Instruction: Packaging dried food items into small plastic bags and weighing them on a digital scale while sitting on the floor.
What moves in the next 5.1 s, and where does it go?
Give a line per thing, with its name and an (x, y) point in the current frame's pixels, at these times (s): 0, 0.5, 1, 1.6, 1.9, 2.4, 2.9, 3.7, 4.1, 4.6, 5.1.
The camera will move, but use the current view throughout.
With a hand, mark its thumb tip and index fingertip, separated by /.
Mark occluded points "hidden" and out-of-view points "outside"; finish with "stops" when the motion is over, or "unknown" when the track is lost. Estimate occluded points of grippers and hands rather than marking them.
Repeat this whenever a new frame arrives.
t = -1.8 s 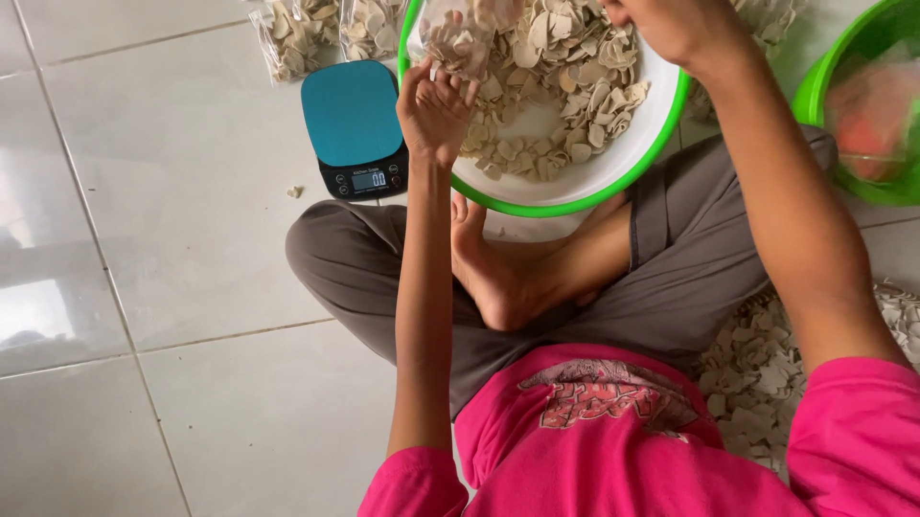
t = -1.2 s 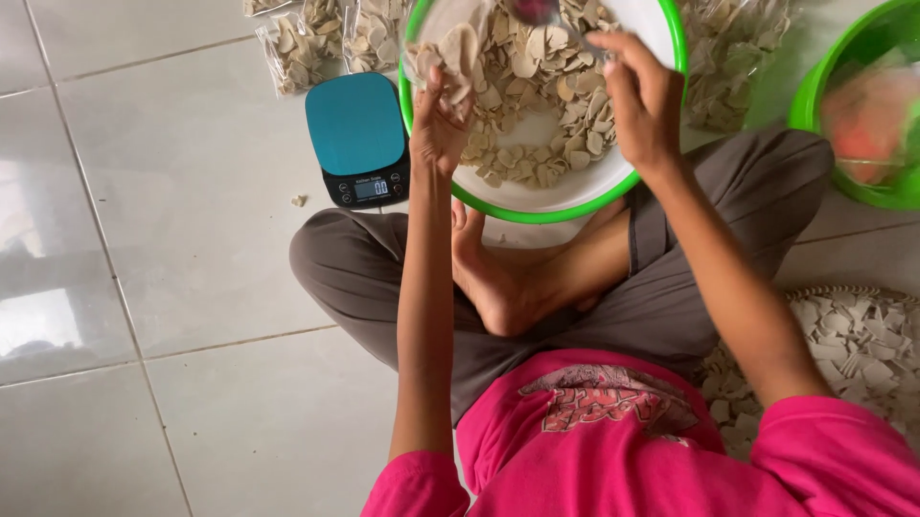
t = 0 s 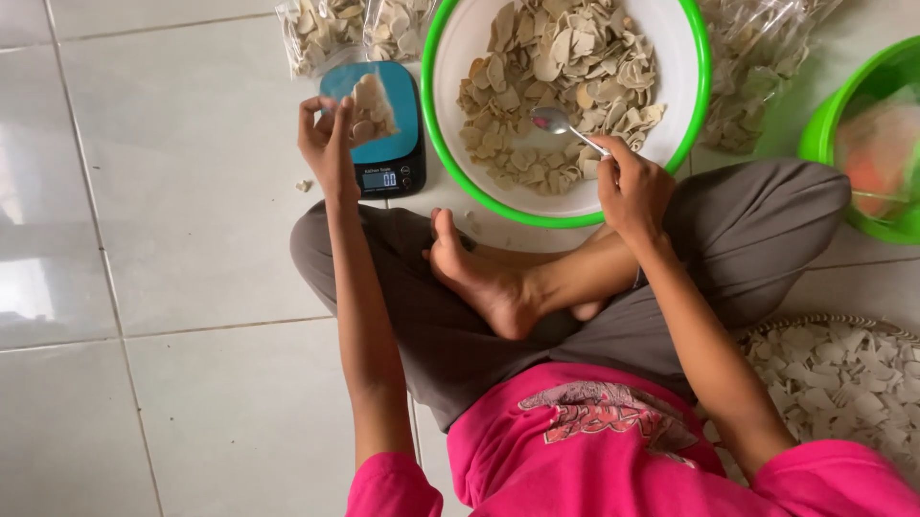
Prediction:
small clear plastic bag of dried chips: (365, 106) (372, 108) (373, 104) (373, 104) (374, 110) (358, 85) (488, 64) (501, 95) (496, 94) (496, 88) (477, 81)
metal spoon: (569, 129) (564, 128) (563, 129) (561, 130) (564, 140) (541, 176) (539, 166) (579, 44) (577, 96) stops
left hand: (346, 99)/(334, 113) (355, 94)/(342, 91) (342, 95)/(324, 87) (396, 105)/(341, 95) (382, 114)/(350, 110) (376, 83)/(330, 87) (516, 91)/(467, 46) (523, 126)/(498, 69) (508, 118)/(500, 82) (507, 111)/(497, 93) (492, 100)/(480, 73)
right hand: (615, 159)/(593, 141) (609, 155)/(588, 141) (610, 156)/(589, 141) (608, 156)/(587, 141) (604, 163)/(588, 150) (581, 177)/(557, 176) (588, 164)/(568, 160) (638, 84)/(609, 61) (621, 131)/(601, 111) stops

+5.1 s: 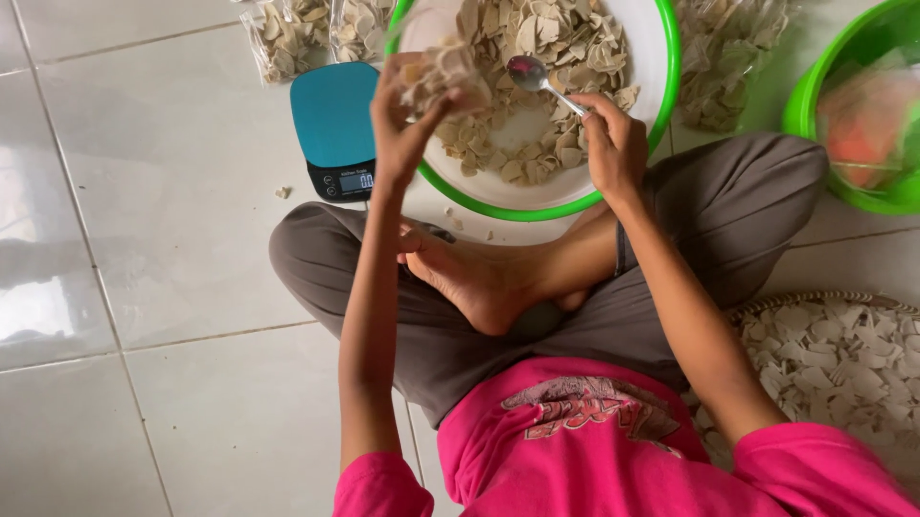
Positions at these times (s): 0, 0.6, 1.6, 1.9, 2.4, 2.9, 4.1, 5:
small clear plastic bag of dried chips: (440, 76) (331, 104) (331, 110) (334, 110) (289, 101) (387, 62) (457, 84) (461, 87)
metal spoon: (545, 85) (538, 89) (535, 95) (531, 117) (503, 169) (509, 157) (537, 169) (513, 185)
left hand: (456, 95)/(444, 68) (334, 125)/(313, 90) (286, 106)/(281, 105) (300, 106)/(301, 107) (250, 119)/(275, 126) (413, 79)/(368, 54) (475, 102)/(433, 89) (473, 104)/(436, 94)
right hand: (591, 116)/(569, 102) (588, 118)/(563, 103) (582, 119)/(561, 103) (577, 130)/(554, 121) (547, 170)/(524, 167) (560, 150)/(535, 152) (587, 157)/(555, 159) (573, 195)/(528, 161)

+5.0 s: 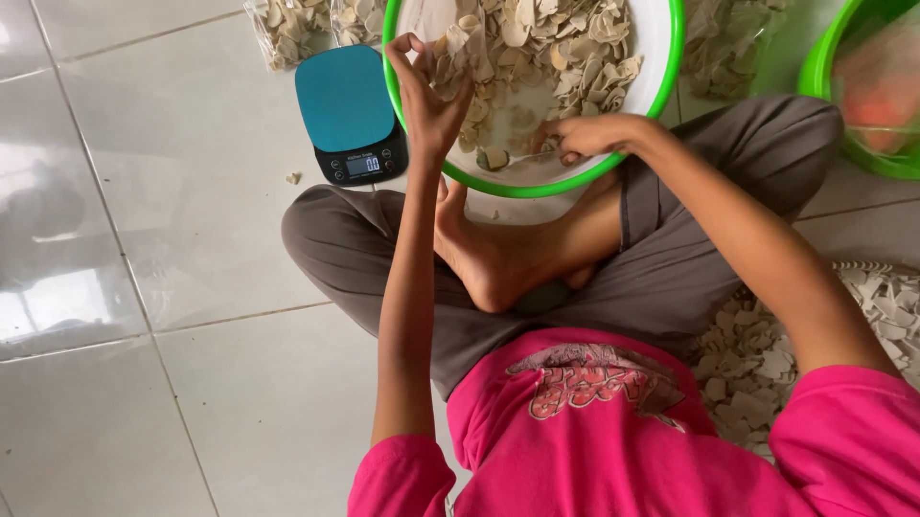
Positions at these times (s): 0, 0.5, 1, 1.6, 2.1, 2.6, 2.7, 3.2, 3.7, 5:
small clear plastic bag of dried chips: (454, 50) (459, 51) (458, 49) (455, 53) (457, 49) (442, 38) (445, 46) (323, 79) (354, 95) (340, 85)
metal spoon: (515, 154) (522, 30) (563, 29) (527, 154) (528, 35) outside (521, 6) (501, 106) stops
left hand: (467, 67)/(428, 57) (472, 71)/(435, 59) (469, 77)/(429, 60) (469, 76)/(429, 61) (471, 76)/(428, 59) (464, 63)/(408, 25) (454, 60)/(420, 10) (304, 75)/(318, 84) (338, 81)/(312, 68) (303, 75)/(309, 81)
right hand: (575, 161)/(530, 129) (589, 9)/(552, 25) (604, 14)/(593, 45) (588, 135)/(546, 147) (603, 11)/(554, 30) outside (585, 35)/(557, 20) (553, 124)/(528, 107) stops

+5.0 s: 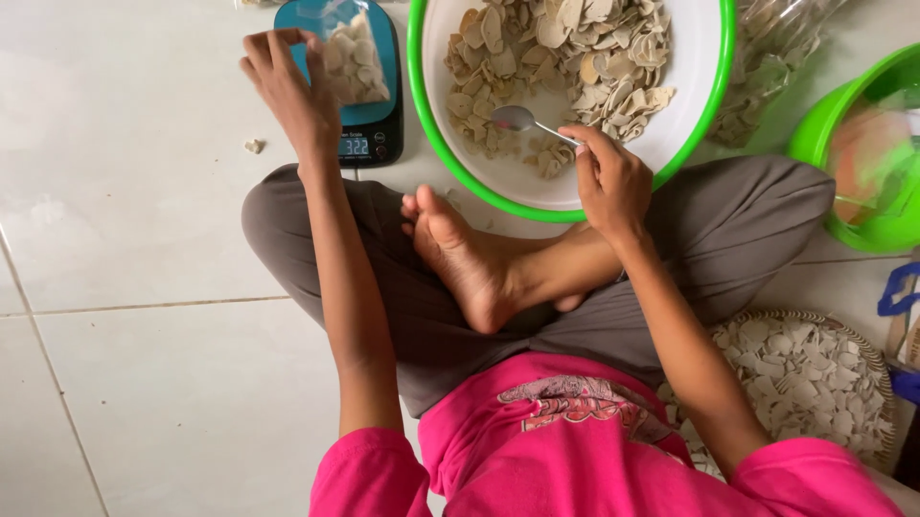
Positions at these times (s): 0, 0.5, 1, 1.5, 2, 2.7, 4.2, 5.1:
small clear plastic bag of dried chips: (349, 57) (391, 46) (553, 103) (564, 120) (560, 120) (557, 114) (339, 69) (339, 69)
metal spoon: (535, 124) (573, 132) (685, 77) (665, 106) (622, 121) (641, 74) (580, 167) (580, 162)
left hand: (307, 37)/(309, 44) (346, 47)/outside (543, 63)/(567, 46) (553, 81)/(563, 76) (553, 86)/(568, 83) (537, 82)/(559, 54) (273, 44)/(266, 31) (320, 35)/(295, 40)
right hand: (588, 149)/(565, 131) (661, 133)/(617, 127) (844, 74)/(738, 77) (773, 86)/(698, 103) (728, 70)/(660, 106) (800, 63)/(728, 75) (618, 146)/(596, 172) (622, 146)/(595, 171)

